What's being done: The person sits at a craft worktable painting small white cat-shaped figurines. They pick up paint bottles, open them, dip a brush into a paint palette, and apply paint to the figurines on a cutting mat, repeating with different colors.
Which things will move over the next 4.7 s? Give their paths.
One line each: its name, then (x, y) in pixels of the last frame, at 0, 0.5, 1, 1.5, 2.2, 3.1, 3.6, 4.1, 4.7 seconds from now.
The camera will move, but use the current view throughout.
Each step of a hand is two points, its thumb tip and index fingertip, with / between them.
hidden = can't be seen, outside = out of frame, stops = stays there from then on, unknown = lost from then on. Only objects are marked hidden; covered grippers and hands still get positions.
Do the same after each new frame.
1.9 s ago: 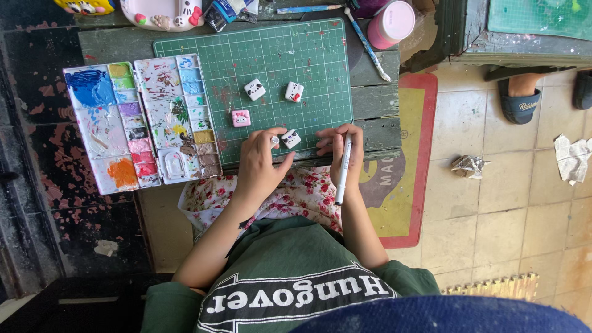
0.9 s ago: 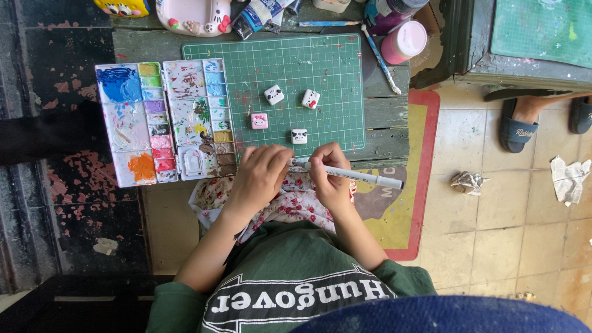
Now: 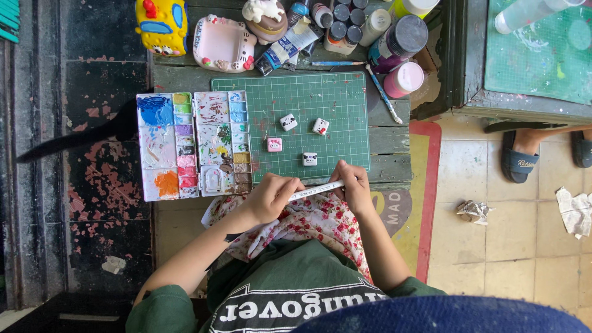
white marker pen: (316, 191) (338, 188) (376, 130) (374, 118) (376, 118) (376, 85) stops
small dark paint bottle: (309, 46) (309, 46) (309, 45) (309, 43) (291, 95) (336, 98) outside outside (291, 100)
left hand: (300, 181)/(305, 196) (313, 179)/(312, 206) (308, 50)/(304, 35) (315, 62)/(298, 64) (289, 115)/(281, 114) (327, 117)/(316, 99) (257, 122)/(242, 100) (254, 125)/(239, 106) (295, 117)/(283, 92)
right hand: (344, 161)/(333, 184) (361, 163)/(347, 183) (373, 153)/(373, 146) (368, 134)/(369, 124) (368, 120)/(377, 111) (334, 110)/(336, 92) outside outside (309, 114)/(304, 87)

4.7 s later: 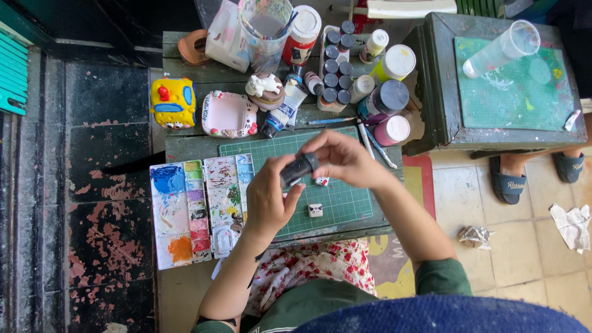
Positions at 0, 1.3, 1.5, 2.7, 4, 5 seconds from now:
small dark paint bottle: (299, 169) (306, 192) (333, 116) (344, 56) (348, 70) (348, 70)
large purple paint jar: (385, 101) (385, 101) (385, 101) (385, 101) (385, 99) (316, 229)
left hand: (302, 180)/(290, 158) (312, 198)/(305, 182) (299, 194)/(286, 169) (197, 220)/(193, 212) (356, 159)/(355, 143) (306, 229)/(293, 214)
right hand: (314, 175)/(307, 152) (314, 180)/(306, 183) (336, 132)/(343, 112) (340, 52)/(347, 51) (368, 100)/(397, 86) (348, 216)/(331, 196)

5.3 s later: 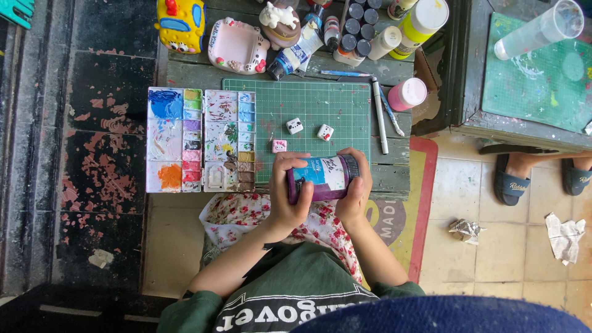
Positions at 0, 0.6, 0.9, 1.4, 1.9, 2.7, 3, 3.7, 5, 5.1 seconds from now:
large purple paint jar: (322, 179) (352, 192) (355, 195) (351, 188) (351, 175) (355, 187) (356, 183) (361, 176) (327, 193) (329, 195)
left hand: (315, 186)/(303, 165) (351, 197)/(346, 181) (348, 192)/(344, 185) (346, 199)/(352, 201) (338, 177)/(329, 158) (352, 219)/(356, 206) (351, 201)/(345, 184) (345, 183)/(341, 164) (321, 213)/(323, 176) (322, 209)/(319, 169)
right hand: (360, 178)/(344, 154) (385, 183)/(366, 177) (387, 187)/(367, 178) (370, 163)/(349, 167) (380, 170)/(373, 155) (377, 164)/(361, 159) (387, 166)/(373, 156) (388, 166)/(379, 152) (317, 190)/(321, 184) (322, 198)/(329, 173)

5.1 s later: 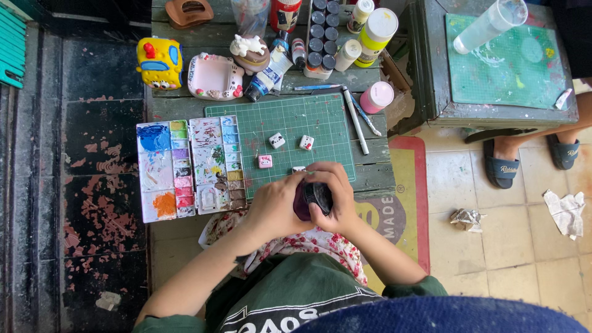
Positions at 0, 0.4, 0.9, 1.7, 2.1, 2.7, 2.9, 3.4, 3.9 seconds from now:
large purple paint jar: (313, 198) (330, 205) (326, 190) (312, 183) (310, 175) (312, 134) (316, 127) (316, 131) (314, 148)
left hand: (312, 214)/(304, 177) (335, 226)/(323, 185) (319, 198)/(309, 178) (320, 203)/(312, 201) (311, 203)/(299, 159) (297, 151)/(305, 112) (297, 139)/(311, 99) (318, 157)/(308, 114) (320, 168)/(300, 127)
right hand: (308, 203)/(311, 178) (344, 195)/(343, 178) (351, 176)/(347, 167) (333, 165)/(314, 157) (312, 168)/(310, 150) (326, 120)/(320, 116) (335, 112)/(325, 109) (339, 138)/(337, 107) (317, 137)/(319, 125)

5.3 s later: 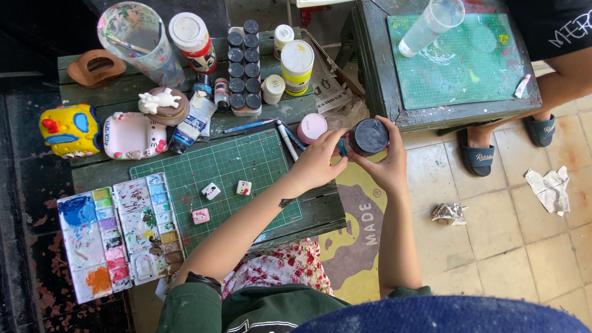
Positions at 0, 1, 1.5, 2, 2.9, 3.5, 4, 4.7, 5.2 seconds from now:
large purple paint jar: (364, 139) (367, 133) (368, 130) (425, 95) (389, 148) (389, 148) (389, 148) hidden hidden
yellow toy car: (70, 130) (70, 130) (70, 130) (70, 130) (70, 130) (70, 130) (70, 130) (70, 130) (91, 119)
left hand: (347, 159)/(347, 128) (354, 143)/(353, 125) (357, 143)/(352, 123) (399, 126)/(390, 113) (111, 281)/(98, 266) (96, 271)/(81, 260) (78, 264)/(80, 252) (77, 216)/(74, 213) (111, 123)/(52, 112)
right hand: (349, 154)/(377, 117) (355, 151)/(376, 118) (357, 145)/(379, 114) (405, 93)/(454, 77) (226, 214)/(219, 190) (172, 224)/(153, 209) (205, 211)/(192, 190) (183, 167)/(188, 163) (186, 158)/(172, 150)

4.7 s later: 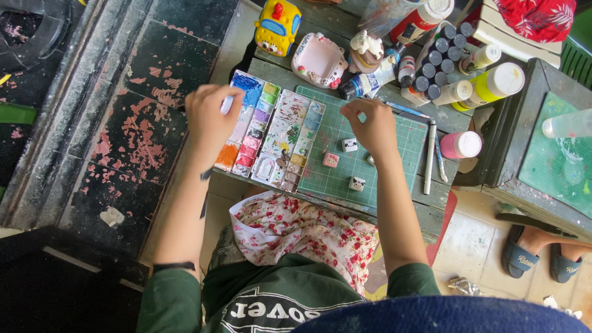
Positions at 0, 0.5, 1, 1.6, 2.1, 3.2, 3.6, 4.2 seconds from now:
white cat figurine with red bow: (371, 160) (371, 160) (377, 158) (368, 147) stops
small dark paint bottle: (460, 42) (460, 42) (460, 42) (460, 42) (460, 42) (460, 42) (467, 29) (326, 161)
left hand: (240, 97)/(238, 93) (292, 38)/outside (277, 49)/(249, 14) (248, 139)/(240, 123) (331, 131)/(333, 120) (370, 136)/(372, 125) (358, 136)/(361, 123) (323, 157)/(320, 156)
right hand: (344, 111)/(348, 110) (360, 105)/(356, 91) (379, 168)/(389, 145) (388, 138)/(398, 116) (441, 38)/(456, 19) (442, 51)/(454, 44) (460, 33)/(472, 25) (334, 150)/(334, 158)

